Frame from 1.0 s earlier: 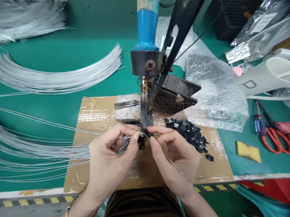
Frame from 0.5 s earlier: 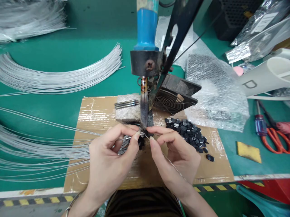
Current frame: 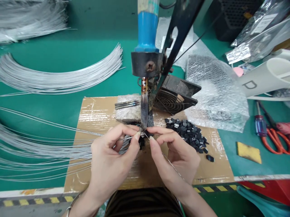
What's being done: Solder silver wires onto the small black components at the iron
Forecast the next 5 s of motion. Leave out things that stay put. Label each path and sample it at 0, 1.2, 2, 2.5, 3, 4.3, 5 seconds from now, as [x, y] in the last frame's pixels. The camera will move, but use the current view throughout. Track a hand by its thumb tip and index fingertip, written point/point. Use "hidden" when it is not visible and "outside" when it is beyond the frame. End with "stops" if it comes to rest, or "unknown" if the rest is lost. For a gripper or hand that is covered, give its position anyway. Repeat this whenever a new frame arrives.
pair of long silver wires: [61, 126] [60, 126] [51, 133] hidden hidden hidden hidden
short solder wire: [167, 160] [166, 160] [220, 150] [215, 149] [213, 146] hidden [167, 172]
pair of long silver wires: hidden hidden hidden hidden [64, 86] [33, 125] [45, 137]
left hand: [137, 135]/[139, 138] [137, 136]/[138, 141] [121, 140]/[124, 141] [104, 122]/[104, 118] [100, 78]/[99, 80] [74, 142]/[66, 150] [97, 153]/[92, 162]
right hand: [152, 142]/[153, 148] [151, 142]/[151, 147] [239, 144]/[210, 133] [233, 147]/[202, 135] [226, 141]/[202, 136] [192, 150]/[179, 156] [138, 160]/[144, 169]

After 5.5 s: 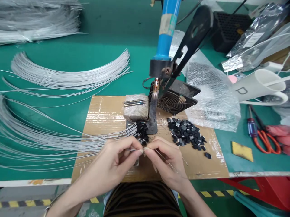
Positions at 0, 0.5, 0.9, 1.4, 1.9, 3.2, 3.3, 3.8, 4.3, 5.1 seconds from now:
short solder wire: [167, 161] [170, 145] [167, 149] [167, 148] [168, 149] stops
pair of long silver wires: [68, 127] [77, 127] [78, 126] [79, 126] [80, 127] [77, 127] [77, 127] [78, 127] stops
left hand: [143, 151]/[138, 155] [142, 142]/[139, 149] [142, 144]/[141, 149] [144, 146]/[143, 152] [145, 147]/[144, 153] [141, 143]/[143, 145] [141, 143]/[143, 145] [142, 146]/[144, 148] [143, 146]/[146, 149] [143, 148]/[146, 150]
right hand: [146, 150]/[145, 159] [170, 136]/[153, 142] [151, 145]/[146, 145] [151, 145]/[148, 146] [152, 146]/[150, 151] [154, 143]/[149, 141] [151, 144]/[147, 143] [151, 145]/[148, 145] [154, 145]/[152, 149] [153, 145]/[150, 148]

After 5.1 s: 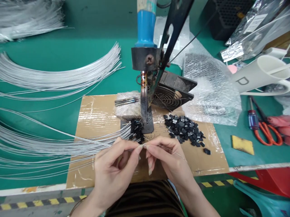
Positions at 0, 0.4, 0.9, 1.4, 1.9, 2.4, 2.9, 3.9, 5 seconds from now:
short solder wire: [164, 149] [164, 149] [164, 152] [198, 157] [200, 157] [189, 147] [174, 148] [166, 145] [169, 149]
pair of long silver wires: [61, 133] [61, 134] [62, 134] [67, 133] [65, 131] [65, 130] [69, 128] [69, 127] [72, 122]
small black component: hidden hidden hidden [176, 140] [177, 138] [166, 139] [148, 141] [147, 138] [145, 125]
left hand: [138, 149]/[140, 152] [138, 148]/[140, 149] [139, 148]/[141, 149] [137, 142]/[139, 141] [137, 143]/[138, 145] [137, 142]/[137, 145] [140, 142]/[142, 146] [140, 139]/[141, 142] [138, 128]/[140, 130]
right hand: [147, 147]/[144, 150] [148, 145]/[146, 148] [147, 146]/[145, 145] [179, 143]/[177, 140] [179, 141]/[181, 138] [166, 137]/[168, 138] [149, 136]/[149, 140] [168, 140]/[158, 126] [154, 135]/[158, 143]

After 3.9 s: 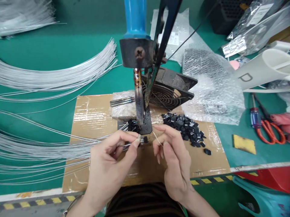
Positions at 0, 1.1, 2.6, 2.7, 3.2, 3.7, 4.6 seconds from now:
short solder wire: [164, 148] [168, 152] stops
pair of long silver wires: [58, 132] [61, 127] [59, 125] [59, 125] [61, 125] [60, 126] [56, 125]
small black component: [145, 140] [142, 127] stops
left hand: [137, 141]/[139, 145] [135, 130]/[137, 133] stops
right hand: [166, 142]/[157, 128] [152, 137]/[156, 146] [152, 137]/[156, 147] [152, 137]/[155, 147] stops

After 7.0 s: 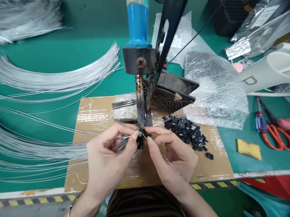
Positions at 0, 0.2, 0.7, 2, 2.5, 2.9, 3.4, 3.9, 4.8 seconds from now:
short solder wire: [166, 159] [166, 158] [166, 158] [166, 158] [183, 155] [194, 153] [206, 152] [217, 152] [212, 151]
pair of long silver wires: [59, 127] [59, 127] [57, 127] [55, 127] [46, 139] [35, 150] [44, 140] hidden hidden
small black component: [143, 131] [143, 131] [143, 132] [143, 132] [140, 139] [136, 147] [131, 130] hidden hidden
left hand: [136, 134]/[138, 136] [137, 134]/[138, 137] [137, 133]/[139, 137] [137, 134]/[138, 138] [133, 142]/[133, 147] [126, 151]/[127, 157] [122, 140]/[126, 140] [101, 105]/[98, 101] [90, 83]/[90, 85]

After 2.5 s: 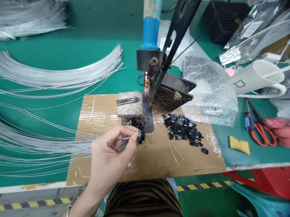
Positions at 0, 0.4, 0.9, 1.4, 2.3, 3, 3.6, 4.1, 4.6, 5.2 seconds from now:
short solder wire: [182, 147] [191, 146] [202, 145] [211, 145] [207, 145] [193, 165] [186, 166] [184, 167] [184, 171] [183, 172]
pair of long silver wires: [59, 128] [49, 137] [53, 131] hidden hidden hidden hidden hidden hidden hidden
small black component: [142, 133] [139, 140] [133, 125] hidden hidden hidden hidden hidden hidden hidden
pair of long silver wires: hidden hidden hidden hidden [36, 99] [8, 134] [15, 129] [33, 129] [34, 131] [34, 132]
left hand: [136, 135]/[137, 139] [129, 144]/[131, 149] [124, 135]/[129, 134] [104, 102]/[102, 98] [96, 80]/[95, 82] [95, 128]/[95, 130] [98, 116]/[99, 117] [120, 125]/[123, 124] [122, 125]/[125, 124] [121, 125]/[125, 125]

